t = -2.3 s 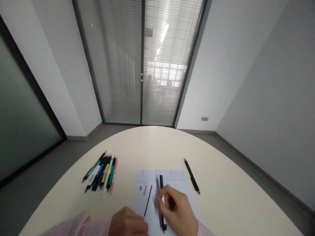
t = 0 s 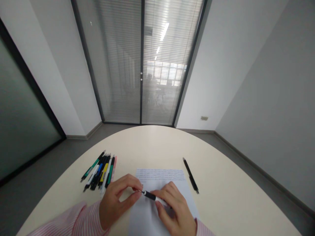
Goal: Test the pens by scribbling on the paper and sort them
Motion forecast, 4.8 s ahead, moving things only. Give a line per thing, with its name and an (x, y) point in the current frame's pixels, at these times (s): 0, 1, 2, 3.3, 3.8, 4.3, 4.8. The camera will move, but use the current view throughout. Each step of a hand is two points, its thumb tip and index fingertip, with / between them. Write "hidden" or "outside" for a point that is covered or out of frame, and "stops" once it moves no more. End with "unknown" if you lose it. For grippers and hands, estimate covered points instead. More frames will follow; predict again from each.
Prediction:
white pen with black grip: (159, 201) (163, 195) (161, 197) (163, 191) (160, 194) (159, 196) (158, 194)
silver pen tip cone: (139, 188) (139, 188) (139, 188) (138, 189) (139, 180) (140, 188) (140, 189)
left hand: (138, 191)/(141, 191) (144, 194)/(145, 188) (140, 182)/(138, 180) (137, 189)/(142, 183) (140, 183)/(139, 180) (141, 191)/(141, 186) (141, 192)/(142, 189)
right hand: (157, 203)/(149, 197) (160, 197)/(154, 190) (160, 199)/(152, 195) (162, 193)/(157, 189) (159, 196)/(153, 192) (157, 199)/(150, 192) (158, 195)/(156, 194)

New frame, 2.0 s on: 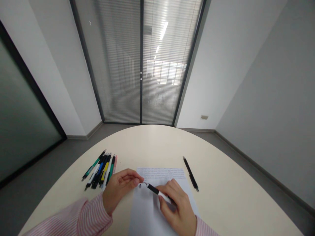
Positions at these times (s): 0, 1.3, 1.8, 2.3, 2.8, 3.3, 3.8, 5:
white pen with black grip: (162, 195) (164, 189) (161, 193) (160, 194) (159, 192) (157, 195) (157, 193) (171, 168)
silver pen tip cone: (140, 186) (139, 187) (140, 179) (141, 186) (141, 187) (141, 189) (141, 186) hidden
left hand: (141, 180)/(139, 178) (138, 188)/(143, 181) (140, 181)/(140, 178) (142, 189)/(142, 185) (142, 191)/(142, 187) (142, 191)/(143, 188) (141, 188)/(142, 184) (144, 211)/(139, 213)
right hand: (161, 197)/(153, 193) (162, 191)/(158, 187) (160, 194)/(154, 190) (158, 197)/(151, 190) (159, 194)/(157, 193) (156, 197)/(157, 196) (158, 194)/(156, 198) (182, 153)/(176, 160)

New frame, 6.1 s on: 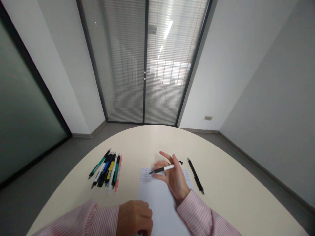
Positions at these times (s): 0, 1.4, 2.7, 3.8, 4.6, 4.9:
white pen with black grip: (166, 168) (165, 173) (172, 182) (209, 182) (198, 175) (198, 176)
left hand: (152, 235)/outside outside outside outside stops
right hand: (172, 154)/(160, 155) (152, 172)/(156, 180) (172, 164)/(160, 176) (219, 166)/(210, 168) (203, 184)/(202, 182) (205, 184)/(201, 180)

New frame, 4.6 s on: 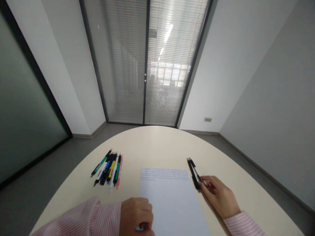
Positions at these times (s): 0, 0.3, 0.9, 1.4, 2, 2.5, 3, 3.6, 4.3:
pink pen: (120, 172) (120, 172) (120, 172) (120, 172) (124, 169) (125, 173) (150, 187) (159, 175) (168, 185)
left hand: (152, 235)/(144, 231) (152, 235)/(143, 231) (151, 221)/(144, 222) (151, 221)/(145, 220) (132, 167)/(132, 168) (131, 167)/(126, 171) (151, 179)/(149, 184) (147, 174)/(146, 173) (149, 185)/(149, 186)
right hand: (201, 182)/(201, 180) (203, 182)/(199, 178) (154, 210)/(156, 216) (155, 212)/(158, 217) (155, 211)/(157, 216) (155, 210)/(157, 216) (160, 191)/(159, 205) (173, 176)/(171, 174) (169, 181)/(167, 184)

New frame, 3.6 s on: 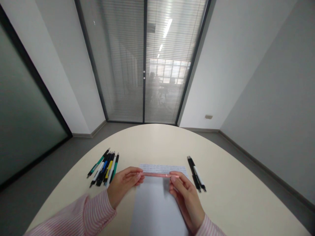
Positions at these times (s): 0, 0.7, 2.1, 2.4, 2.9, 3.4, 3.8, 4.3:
pink pen: (157, 175) (167, 186) (167, 186) (167, 186) (167, 186) (174, 187) (177, 194) (179, 190)
pink pen tip cone: hidden hidden hidden hidden (144, 184) (145, 186) (149, 193) (143, 183)
left hand: (143, 176)/(143, 173) (146, 187)/(146, 188) (145, 185)/(146, 188) (145, 184)/(145, 189) (146, 186)/(145, 180) (146, 184)/(143, 188) (148, 192)/(147, 193) (141, 183)/(146, 181)
right hand: (172, 177)/(169, 174) (167, 183)/(165, 186) (164, 188)/(166, 188) (164, 187)/(166, 187) (164, 187)/(166, 187) (168, 185)/(169, 186) (163, 192)/(163, 189) (167, 183)/(165, 183)

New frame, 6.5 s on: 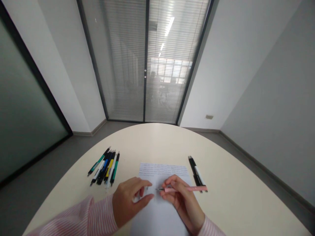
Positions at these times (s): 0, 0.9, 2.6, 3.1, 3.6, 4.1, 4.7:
pink pen: (185, 189) (190, 184) (165, 199) (165, 199) (165, 199) (164, 200) (174, 185)
clear refill with black ink: (160, 189) (147, 184) (153, 197) (153, 197) (153, 197) (153, 197) (153, 201)
left hand: (152, 193)/(151, 190) (141, 191)/(144, 195) outside outside outside outside (154, 216)/(157, 212)
right hand: (170, 181)/(168, 186) (178, 175)/(179, 174) (166, 197)/(158, 191) unknown

